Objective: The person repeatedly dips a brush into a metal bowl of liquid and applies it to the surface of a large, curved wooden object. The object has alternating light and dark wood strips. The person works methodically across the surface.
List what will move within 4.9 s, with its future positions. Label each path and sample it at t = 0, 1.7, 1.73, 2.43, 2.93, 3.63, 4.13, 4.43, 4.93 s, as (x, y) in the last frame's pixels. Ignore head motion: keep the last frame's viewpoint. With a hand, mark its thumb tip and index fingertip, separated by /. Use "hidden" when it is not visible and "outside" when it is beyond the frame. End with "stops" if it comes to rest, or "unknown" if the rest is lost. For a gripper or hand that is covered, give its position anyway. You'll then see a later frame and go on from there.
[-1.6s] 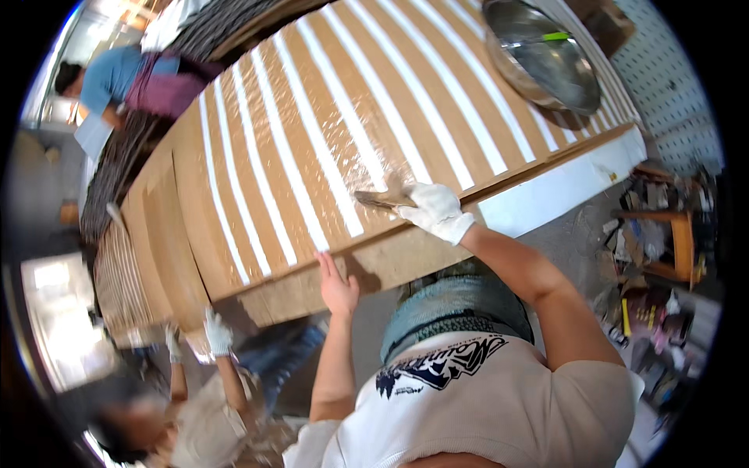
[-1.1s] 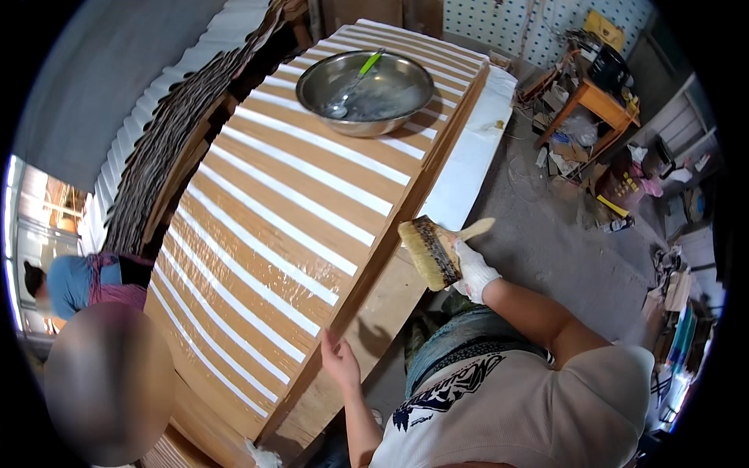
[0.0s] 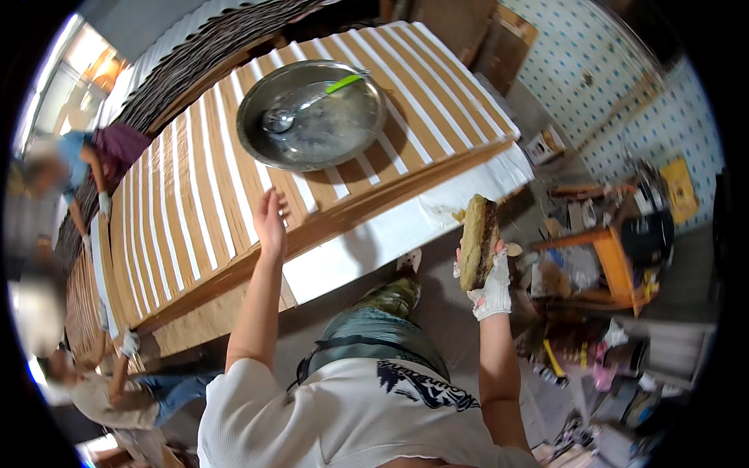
wide wooden-handled brush: (480, 242) (564, 90) (566, 91) (517, 84) (509, 86) (502, 106) (514, 82) (464, 48) (295, 114)
metal bowl with green-handled ladle: (311, 116) (524, 78) (527, 79) (496, 80) stops
left hand: (273, 192)/(277, 186) (486, 110)/(490, 113) (491, 111)/(495, 113) (481, 108)/(479, 115) (510, 128)/(497, 129) (524, 134)/(521, 136) (509, 172)/(505, 173) (464, 253)/(464, 250) (409, 356)/(423, 353)
right hand: (508, 240)/(481, 233) (575, 87)/(568, 91) (577, 89)/(570, 93) (526, 79)/(522, 84) (515, 83)/(513, 86) (502, 95)/(506, 101) (523, 81)/(518, 86) (478, 44)/(474, 50) (308, 87)/(308, 97)

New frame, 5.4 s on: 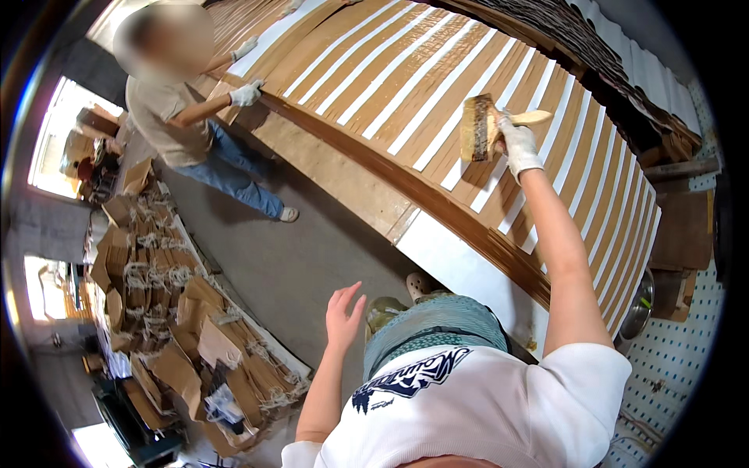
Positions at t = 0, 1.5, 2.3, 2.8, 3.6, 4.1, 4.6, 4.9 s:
wide wooden-handled brush: (486, 126) (494, 31) (419, 91) (423, 116) (444, 137) (512, 52) (499, 77) (457, 175)
left hand: (364, 301)/(360, 286) (358, 203)/(381, 183) (357, 155)/(360, 134) (350, 150)/(354, 135) (380, 158)/(351, 140) (369, 174)/(340, 146) (368, 166)/(343, 142) (376, 162)/(346, 140)
right hand: (501, 117)/(499, 118) (498, 39)/(505, 36) (433, 102)/(426, 91) (438, 126)/(431, 115) (454, 147)/(464, 146) (515, 60)/(525, 59) (509, 80)/(510, 71) (475, 172)/(475, 166)

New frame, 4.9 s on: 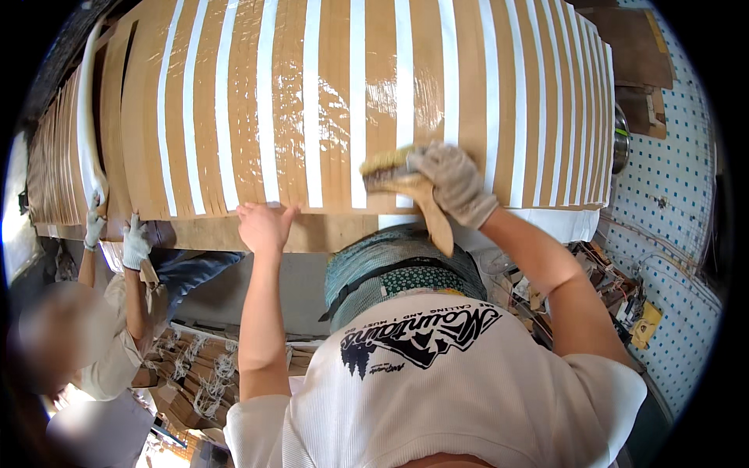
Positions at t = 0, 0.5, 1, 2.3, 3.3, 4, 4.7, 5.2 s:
wide wooden-handled brush: (404, 181) (408, 190) (412, 208) outside outside (297, 75) (351, 200) (404, 194)
left hand: (298, 210)/(248, 208) (305, 204)/(273, 212) (306, 206)/(267, 213) (297, 217)/(250, 203) (318, 232)/(252, 219) (310, 214)/(250, 202) (273, 218)/(255, 191) (289, 201)/(256, 198)
right hand: (423, 164)/(418, 155) (434, 183)/(425, 171) (429, 201)/(430, 185) outside outside (316, 93)/(316, 88) (379, 189)/(360, 181) (429, 188)/(415, 174)

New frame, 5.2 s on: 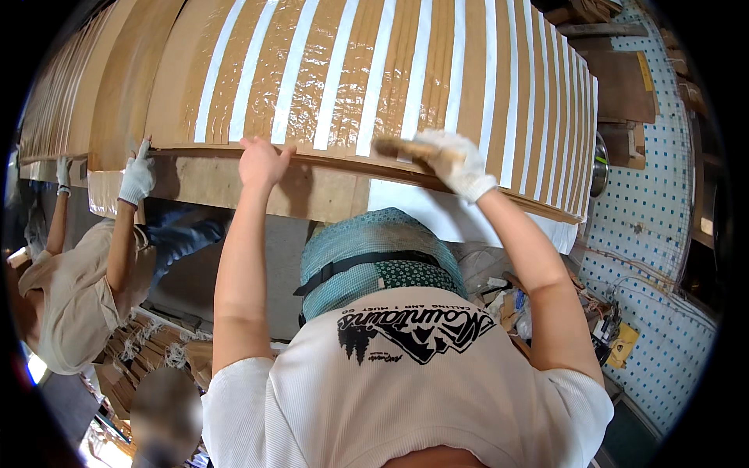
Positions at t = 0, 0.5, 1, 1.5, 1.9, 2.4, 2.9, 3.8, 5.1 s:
wide wooden-handled brush: (407, 151) (438, 86) outside outside outside outside (416, 16) (473, 93) (325, 89)
left hand: (291, 150)/(257, 144) (292, 165)/(260, 145) (288, 183)/(264, 164) (287, 189)/(262, 170) (283, 177)/(258, 163) (288, 175)/(263, 158) (282, 172)/(260, 153) (275, 180)/(256, 145) (255, 189)/(235, 143)
right hand: (431, 148)/(420, 134) (442, 97)/(445, 91) outside outside outside outside (420, 6)/(419, 16) (469, 81)/(475, 94) (312, 105)/(323, 96)

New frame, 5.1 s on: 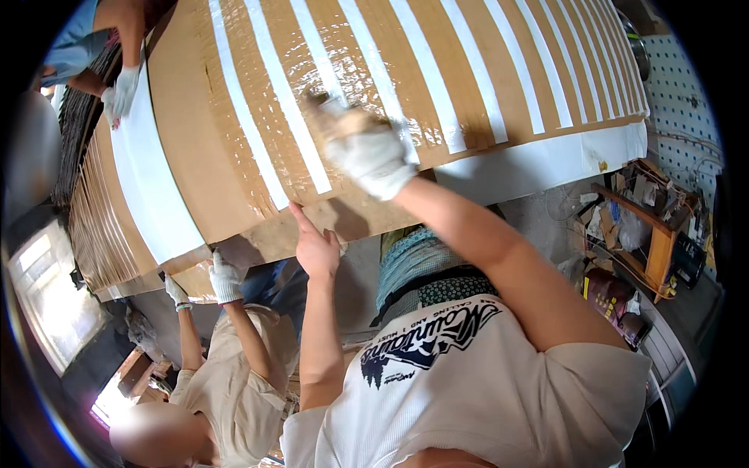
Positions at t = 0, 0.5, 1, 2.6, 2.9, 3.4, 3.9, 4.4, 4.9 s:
wide wooden-handled brush: (337, 118) (499, 61) (602, 93) (652, 78) (620, 55) (630, 66) (637, 64) (657, 57) (620, 30)
left hand: (327, 234)/(286, 207) (323, 222)/(284, 203) (485, 201)/(477, 180) (597, 120)/(587, 90) (596, 127)/(583, 99) (599, 126)/(582, 102) (597, 116)/(581, 95) (627, 131)/(620, 109) (588, 223)/(579, 210)
right hand: (334, 142)/(339, 126) (491, 72)/(503, 88) (601, 92)/(600, 93) (656, 80)/(653, 79) (624, 55)/(622, 55) (633, 59)/(634, 66) (640, 60)/(644, 68) (664, 57)/(661, 60) (635, 22)/(629, 27)

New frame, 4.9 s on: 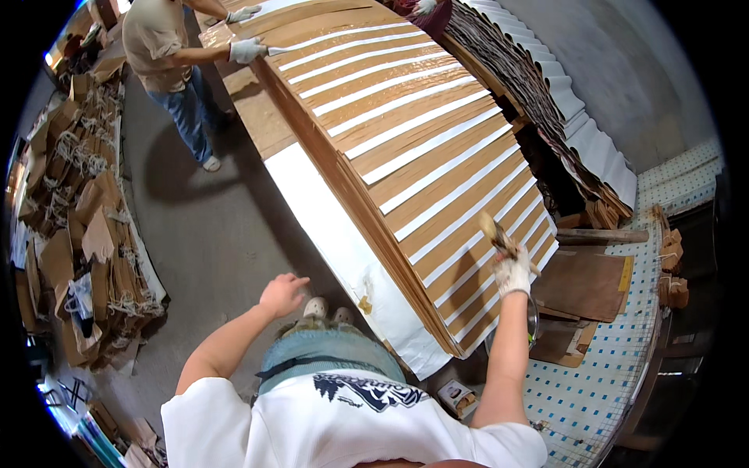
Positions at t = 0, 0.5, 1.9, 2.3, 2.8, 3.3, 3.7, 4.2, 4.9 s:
wide wooden-handled brush: (500, 239) (448, 180) hidden (350, 136) (351, 134) (390, 138) (365, 171) (472, 116) (421, 140)
left hand: (304, 298)/(310, 280) (309, 216)/(320, 192) (301, 165)/(326, 164) (306, 165)/(337, 154) (302, 134)/(311, 123) (319, 137)/(310, 128) (330, 152)/(310, 137) (319, 162)/(304, 126) (315, 157)/(305, 124)
right hand: (524, 245)/(513, 245) (463, 180)/(465, 173) (462, 89)/(469, 88) (365, 143)/(364, 129) (364, 142)/(365, 134) (390, 150)/(394, 147) (379, 173)/(379, 168) (471, 122)/(479, 128) (436, 149)/(439, 137)

